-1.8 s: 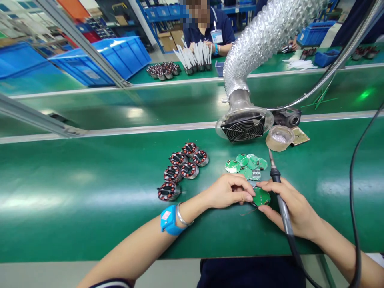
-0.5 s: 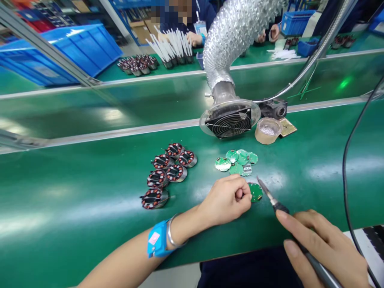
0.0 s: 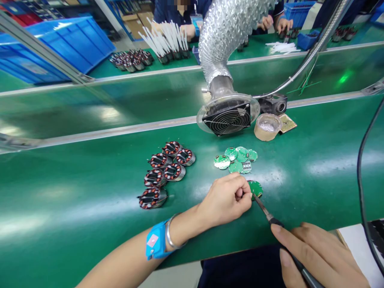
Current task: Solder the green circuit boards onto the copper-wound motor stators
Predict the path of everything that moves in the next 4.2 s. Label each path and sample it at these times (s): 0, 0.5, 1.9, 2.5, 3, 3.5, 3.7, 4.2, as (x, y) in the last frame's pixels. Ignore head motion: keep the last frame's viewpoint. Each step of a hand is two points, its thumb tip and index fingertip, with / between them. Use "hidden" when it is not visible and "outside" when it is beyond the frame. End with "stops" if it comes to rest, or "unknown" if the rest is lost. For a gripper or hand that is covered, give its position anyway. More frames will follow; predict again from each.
soldering iron: (289, 246) (285, 251) (278, 206) (280, 205) (298, 228) (307, 252) (306, 252) (310, 230)
left hand: (245, 195)/(247, 199) (245, 194)/(246, 199) (238, 200)/(245, 204) (258, 205)/(249, 203) (247, 198)/(250, 202) stops
right hand: (286, 246)/(274, 231) (284, 246)/(268, 235) (261, 196)/(258, 187) (261, 197)/(257, 196) (281, 215)/(278, 203) (296, 242)/(283, 227) (297, 244)/(283, 230) (292, 222)/(286, 209)

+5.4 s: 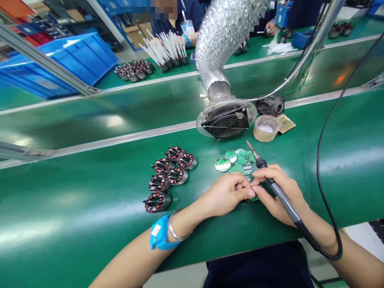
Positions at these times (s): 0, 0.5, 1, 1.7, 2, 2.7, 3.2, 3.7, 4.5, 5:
soldering iron: (278, 192) (269, 201) (309, 215) (312, 221) (303, 207) (273, 198) (272, 198) (276, 196) (281, 198) (279, 199)
copper-wound motor stator: hidden hidden hidden hidden hidden (244, 191) (243, 192) (248, 196) (249, 199) (252, 200)
left hand: (257, 193)/(246, 198) (243, 190)/(244, 193) (243, 191)/(243, 195) (243, 191)/(243, 194) (243, 190)/(243, 193) (245, 196)/(246, 190) (243, 199)/(243, 189) (242, 201)/(249, 190) (253, 206)/(253, 191) (265, 215)/(258, 198)
right hand: (257, 187)/(254, 176) (259, 192)/(246, 182) (295, 215)/(279, 202) (300, 216)/(281, 210) (280, 198)/(270, 187) (259, 191)/(248, 191) (255, 198)/(246, 188) (253, 204)/(252, 188) (257, 211)/(257, 196) (260, 233)/(260, 191)

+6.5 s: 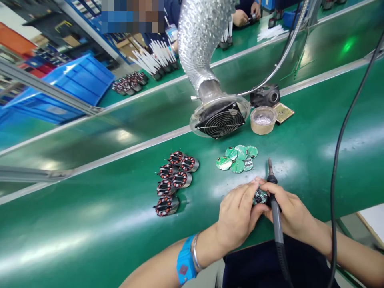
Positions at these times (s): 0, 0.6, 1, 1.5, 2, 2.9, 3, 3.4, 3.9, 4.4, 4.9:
soldering iron: (275, 211) (282, 207) (282, 206) (281, 207) (280, 209) (283, 206) (284, 202) (294, 194) (290, 193) (275, 182) (262, 187)
round green circuit board: (260, 196) (256, 195) (256, 196) (257, 196) (257, 194) (257, 194) (257, 194) (261, 188) (250, 212) (250, 220) (250, 220)
copper-wound motor stator: (257, 199) (256, 198) (256, 198) (256, 198) (256, 197) (256, 196) (256, 197) (259, 192) (251, 214) (250, 221) (250, 221)
copper-wound motor stator: (190, 164) (190, 164) (190, 164) (190, 164) (190, 164) (190, 164) (190, 164) (190, 164) (190, 164) (201, 165) (242, 185)
left hand: (269, 208)/(260, 183) (263, 212)/(254, 187) (262, 222)/(253, 186) (252, 193)/(247, 197) (248, 214)/(252, 197) (248, 194)/(253, 190) (245, 194)/(252, 185) (259, 206)/(254, 179) (267, 239)/(258, 198) (203, 172)/(201, 170) (238, 179)/(236, 170)
right hand: (264, 204)/(260, 186) (266, 202)/(262, 188) (263, 206)/(263, 190) (262, 205)/(261, 193) (262, 203)/(260, 191) (259, 204)/(262, 190) (260, 205)/(265, 188) (269, 201)/(273, 183) (273, 191)/(270, 185) (259, 176)/(253, 176) (245, 198)/(245, 178)

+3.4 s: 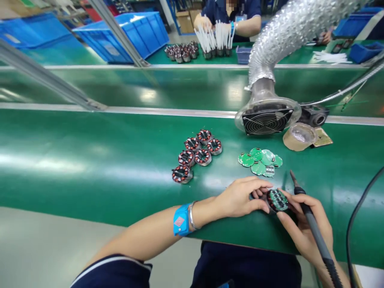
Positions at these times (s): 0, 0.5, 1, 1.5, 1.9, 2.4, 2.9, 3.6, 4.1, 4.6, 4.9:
soldering iron: (311, 220) (310, 218) (298, 200) (280, 199) (289, 202) (291, 202) (296, 200) (300, 210) (306, 211) (296, 209) (310, 209)
round green circuit board: (278, 200) (261, 217) (261, 224) stops
copper-wound motor stator: (274, 202) (260, 219) (260, 225) stops
copper-wound motor stator: (214, 146) (214, 146) (225, 154) (259, 189) (270, 192) (271, 194) (275, 193) (271, 192) (269, 191) (269, 193) hidden
round green circuit board: (246, 160) (246, 160) (246, 160) (246, 160) (246, 160) (246, 160) (246, 160) (275, 194) (279, 192) (276, 194) (279, 193)
left hand: (271, 215)/(274, 188) (272, 250)/(271, 207) (225, 161)/(224, 158) (259, 182)/(258, 173) (251, 180)/(242, 187) (255, 184)/(252, 184) (247, 163)/(248, 157) (282, 191)/(281, 160) (265, 185)/(268, 185) (273, 196)/(265, 193) (275, 197)/(269, 195)
right hand: (280, 215)/(291, 200) (289, 208)/(290, 201) (280, 188)/(277, 186) (258, 202)/(267, 184) (273, 203)/(276, 189) (277, 204)/(277, 191) (280, 204)/(280, 188) (280, 203)/(274, 194) (280, 202)/(285, 193) (277, 204)/(275, 193) (284, 199)/(285, 188)

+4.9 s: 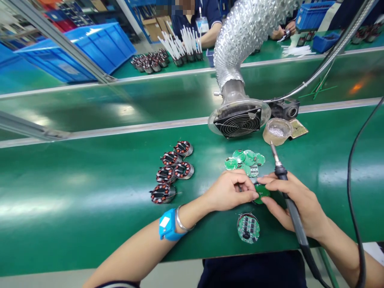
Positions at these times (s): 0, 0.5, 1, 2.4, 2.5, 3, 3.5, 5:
soldering iron: (290, 204) (279, 208) (309, 251) (306, 230) (290, 219) (294, 215) (283, 224) (308, 258)
left hand: (259, 197)/(254, 197) (258, 197)/(252, 198) (253, 197)/(253, 200) (253, 196)/(253, 198) (249, 194)/(254, 192) (268, 207)/(261, 204) (253, 203)/(256, 207) (258, 199)/(256, 204)
right hand: (267, 198)/(264, 188) (265, 197)/(253, 195) (305, 247)/(285, 222) (288, 216)/(279, 201) (275, 207)/(267, 199) (271, 204)/(269, 201) (275, 214)/(260, 200) (306, 249)/(288, 237)

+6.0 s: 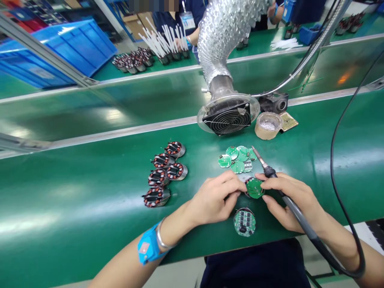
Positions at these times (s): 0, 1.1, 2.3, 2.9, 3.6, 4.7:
soldering iron: (288, 201) (271, 192) (295, 223) (310, 222) (281, 196) (277, 205)
left hand: (238, 193)/(248, 193) (250, 187)/(244, 192) (247, 187)/(246, 192) (246, 187)/(245, 192) (247, 195)/(247, 187) (245, 195)/(249, 188)
right hand: (268, 194)/(262, 187) (257, 185)/(246, 183) (289, 217)/(271, 207) (301, 218)/(283, 206) (258, 184)/(254, 185) (262, 199)/(252, 189)

